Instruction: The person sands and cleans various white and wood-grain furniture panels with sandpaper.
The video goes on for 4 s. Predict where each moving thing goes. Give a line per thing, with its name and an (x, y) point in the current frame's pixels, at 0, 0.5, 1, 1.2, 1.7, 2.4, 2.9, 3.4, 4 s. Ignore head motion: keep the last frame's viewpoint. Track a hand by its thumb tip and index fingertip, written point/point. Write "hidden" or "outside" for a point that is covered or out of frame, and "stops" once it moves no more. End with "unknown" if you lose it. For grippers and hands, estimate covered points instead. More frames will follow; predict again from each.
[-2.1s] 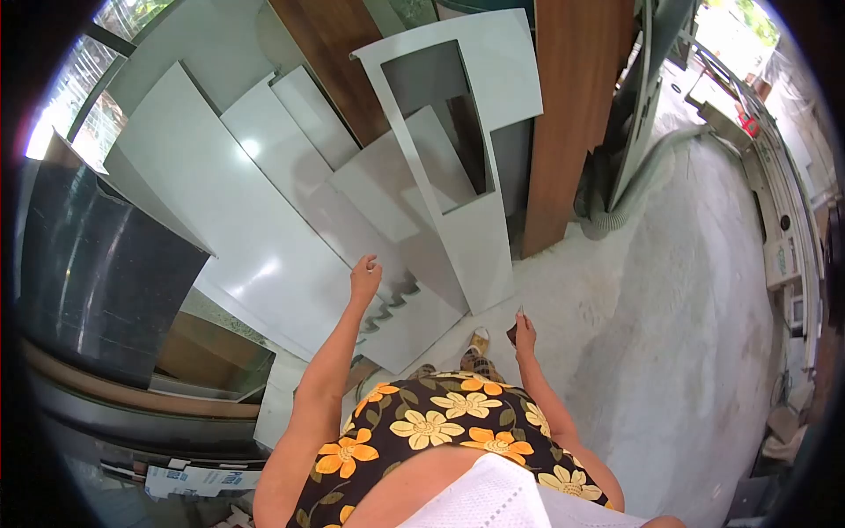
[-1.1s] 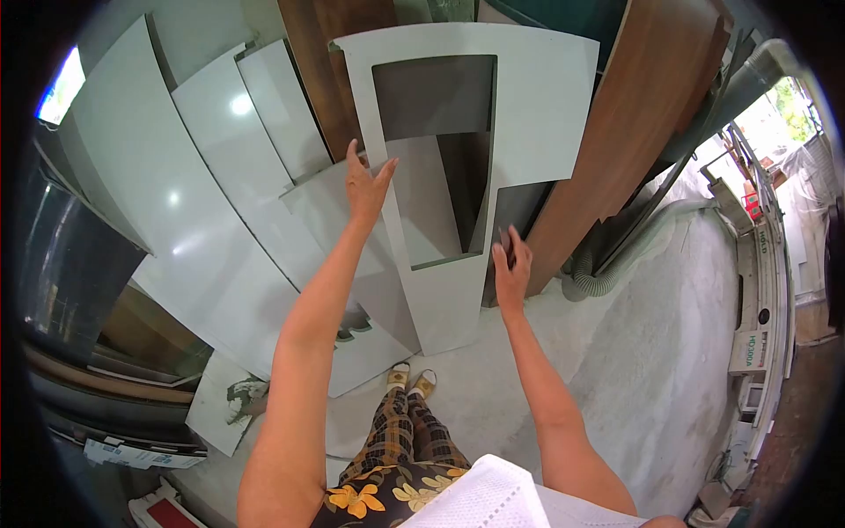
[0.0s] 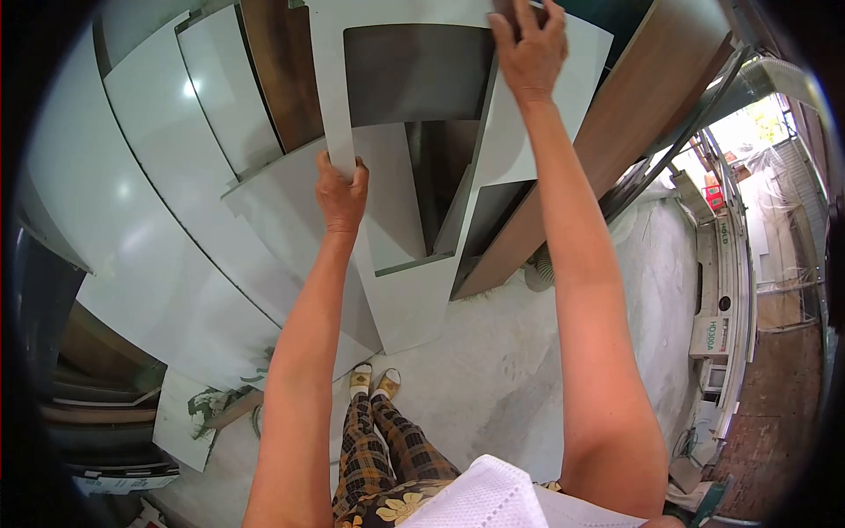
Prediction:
white panel with rectangular cutout: (474, 191) (477, 191) (475, 190) (464, 190) (471, 173) (467, 199) (479, 194) stops
reddish-brown sandpaper: (511, 16) (534, 28) (530, 128) (494, 170) (489, 170) (439, 419) (531, 441) (574, 430) (634, 303)
left hand: (357, 160)/(337, 151) (358, 162)/(337, 154) (360, 162)/(337, 154) (361, 163)/(337, 155) (360, 162)/(335, 154) (358, 170)/(328, 156) (389, 211)/(331, 209) (440, 374)/(419, 363) (497, 298)/(484, 298)
right hand: (497, 19)/outside (516, 31)/(556, 13) (509, 128)/(550, 122) (481, 174)/(514, 165) (479, 177)/(505, 161) (438, 420)/(440, 420) (536, 427)/(529, 437) (585, 419)/(573, 422) (635, 303)/(632, 301)

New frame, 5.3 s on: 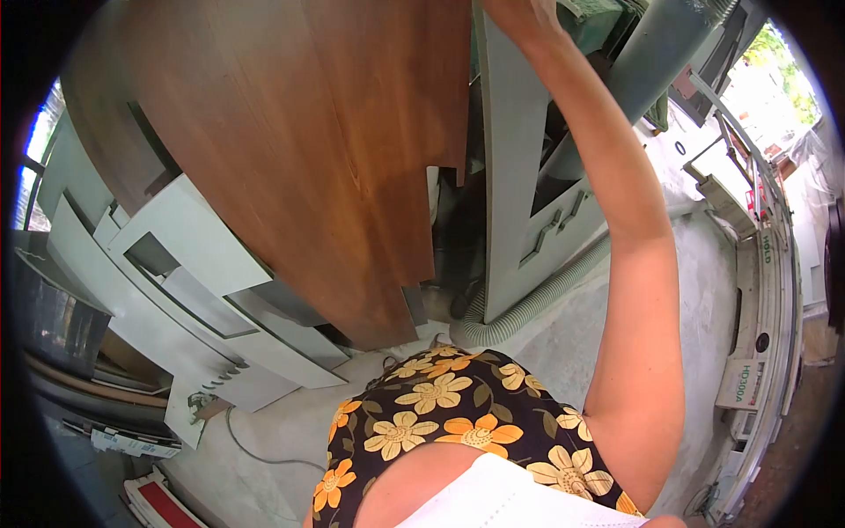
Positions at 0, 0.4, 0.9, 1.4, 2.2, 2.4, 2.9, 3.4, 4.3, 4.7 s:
reddish-brown sandpaper: hidden (496, 74) (490, 121) outside (491, 115) (491, 184) (577, 44) (546, 34) (535, 210) (533, 222)
left hand: (357, 384)/(354, 385) (350, 376)/(347, 376) (341, 386)/(340, 391) (341, 384)/(342, 388) (334, 352)/(337, 353) (308, 276)/(310, 272) (471, 15)/outside (514, 15)/(470, 7) (525, 14)/(472, 9) (520, 13)/(478, 12)
right hand: outside (494, 103)/(479, 71) (492, 146)/(477, 116) outside (493, 147)/(482, 118) (494, 200)/(486, 174) (583, 47)/(590, 33) (546, 39)/(546, 36) (540, 217)/(541, 212) (531, 230)/(528, 215)

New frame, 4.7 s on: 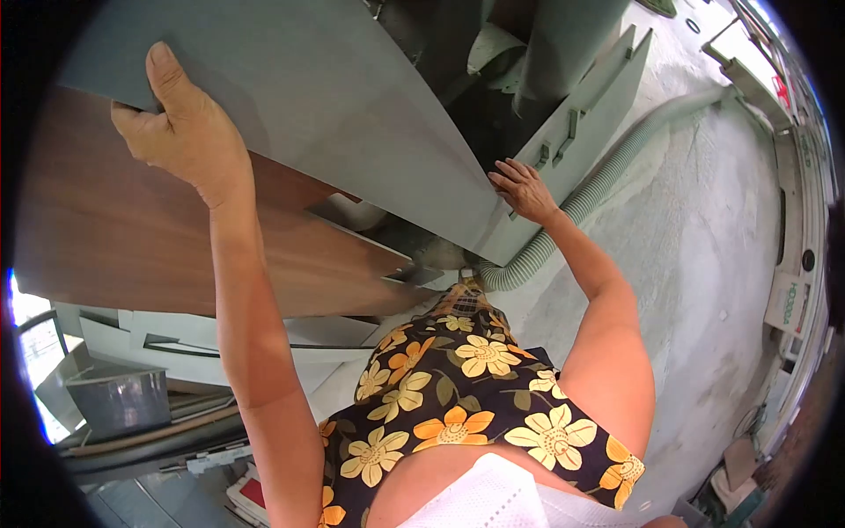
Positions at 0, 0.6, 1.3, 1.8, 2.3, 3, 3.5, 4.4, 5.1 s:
reddish-brown sandpaper: (503, 182) (540, 125) (511, 173) (531, 156) (510, 187) (506, 219) (511, 209) (472, 219) (285, 207)
left hand: (161, 39)/(157, 68) (157, 54)/(156, 76) (124, 109)/(129, 131) (130, 103)/(135, 133) (139, 88)/(142, 126) (158, 68)/(147, 108) (157, 68)/(146, 102) (175, 52)/(148, 79) (160, 251)/(113, 262)
right hand: (503, 192)/(494, 175) (540, 135)/(537, 118) (515, 183)/(509, 164) (530, 162)/(539, 151) (516, 187)/(520, 173) (507, 220)/(508, 211) (515, 208)/(520, 196) (472, 217)/(484, 204) (293, 217)/(282, 188)

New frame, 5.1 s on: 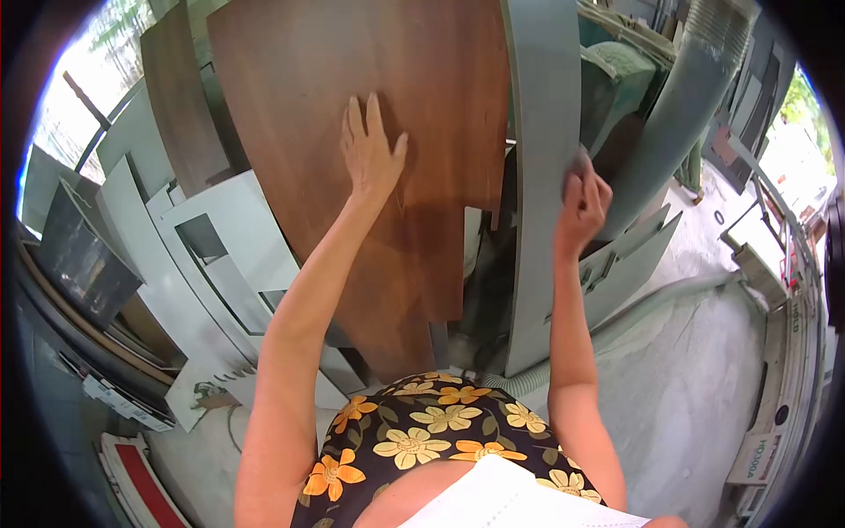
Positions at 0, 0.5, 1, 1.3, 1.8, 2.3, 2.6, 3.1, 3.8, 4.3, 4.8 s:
reddish-brown sandpaper: (576, 172) outside (332, 231) (232, 51) (290, 250) (261, 177) (325, 250) (407, 145) (402, 162) (273, 200) (255, 232)
left hand: (400, 136)/(372, 96) (323, 329)/(303, 316) (347, 448)/(341, 448) (358, 451)/(354, 451) (358, 456)/(355, 456) (328, 450)/(328, 449) (334, 449)/(333, 449) (337, 445)/(336, 443) (346, 460)/(345, 460) (340, 453)/(342, 455) (289, 388)/(289, 387)
right hand: (575, 179)/(585, 162) outside (338, 230)/(328, 233) (237, 55)/(230, 47) (297, 248)/(289, 249) (274, 186)/(267, 181) (339, 253)/(329, 246) (420, 149)/(411, 138) (410, 174)/(406, 161) (288, 201)/(275, 194) (262, 234)/(256, 228)

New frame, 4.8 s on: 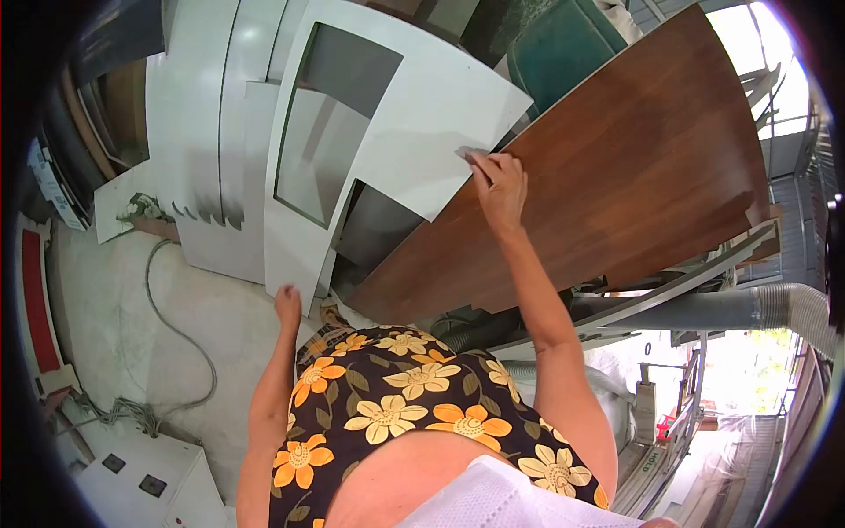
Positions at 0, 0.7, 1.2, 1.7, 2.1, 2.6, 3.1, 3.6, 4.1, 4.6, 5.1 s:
white panel with rectangular cutout: (353, 178) (353, 178) (353, 178) (353, 178) (353, 178) (353, 178) (353, 178) (353, 178) (353, 178) (350, 188) (329, 231)
reddish-brown sandpaper: (470, 156) (486, 110) (524, 99) (507, 106) (555, 76) (534, 102) (347, 1) (475, 56) (292, 15) (202, 81) (251, 104)
left hand: (294, 289)/(291, 285) (489, 88)/(484, 92) (542, 90)/(525, 89) (533, 90)/(507, 81) (538, 80)/(550, 77) (513, 107)/(533, 105) (333, 6)/(342, 4) (457, 68)/(469, 69) (279, 29)/(301, 12) (201, 78)/(213, 53) (205, 156)/(216, 94)
right hand: (478, 167)/(478, 155) (488, 118)/(505, 99) (509, 117)/(515, 109) (512, 115)/(522, 108) (562, 128)/(576, 118) (580, 120)/(599, 114) (576, 127)/(591, 118) (572, 124)/(588, 116) (481, 67)/(496, 48) (454, 70)/(474, 67) (454, 127)/(472, 105)

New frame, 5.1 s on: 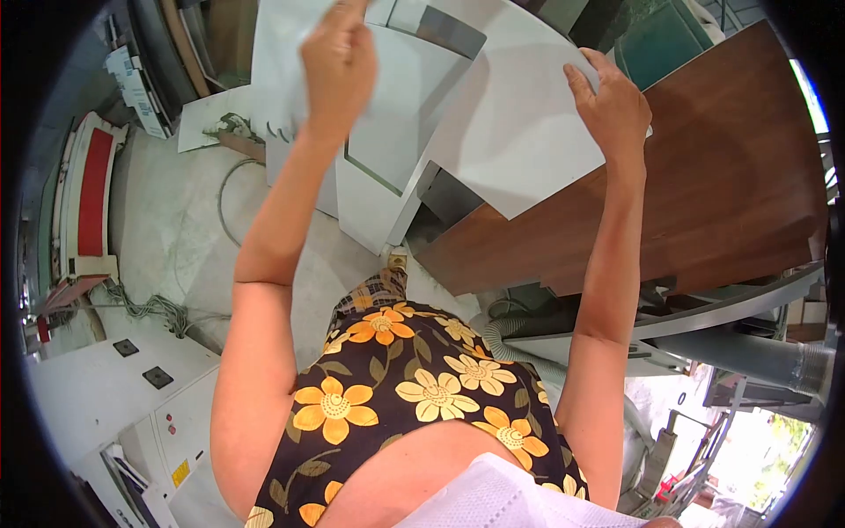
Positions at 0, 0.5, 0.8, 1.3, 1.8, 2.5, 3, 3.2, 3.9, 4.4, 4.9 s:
white panel with rectangular cutout: (428, 160) (407, 190) (411, 197) (442, 213) (450, 209) (453, 205) (441, 204) (461, 219) (556, 266) (561, 301) (551, 413)
reddish-brown sandpaper: (394, 7) (518, 61) outside (435, 8) outside outside outside (544, 35) (694, 262) (704, 304) (713, 443)
left hand: (357, 16)/outside (507, 87)/(541, 74) (336, 13)/outside (384, 24)/(433, 1) (356, 44)/outside (492, 19)/(490, 3) (496, 16)/(476, 9) (539, 64)/(515, 50) (668, 265)/(672, 258) (678, 321)/(687, 305) (688, 453)/(688, 443)
right hand: (571, 67)/(586, 58) (543, 124)/(567, 109) (558, 149)/(585, 118) (603, 188)/(633, 169) (605, 184)/(636, 165) (593, 177)/(622, 159) (587, 171)/(617, 152) (614, 211)/(641, 198) (658, 306)/(700, 308) (631, 379)/(654, 390) (631, 489)/(638, 502)

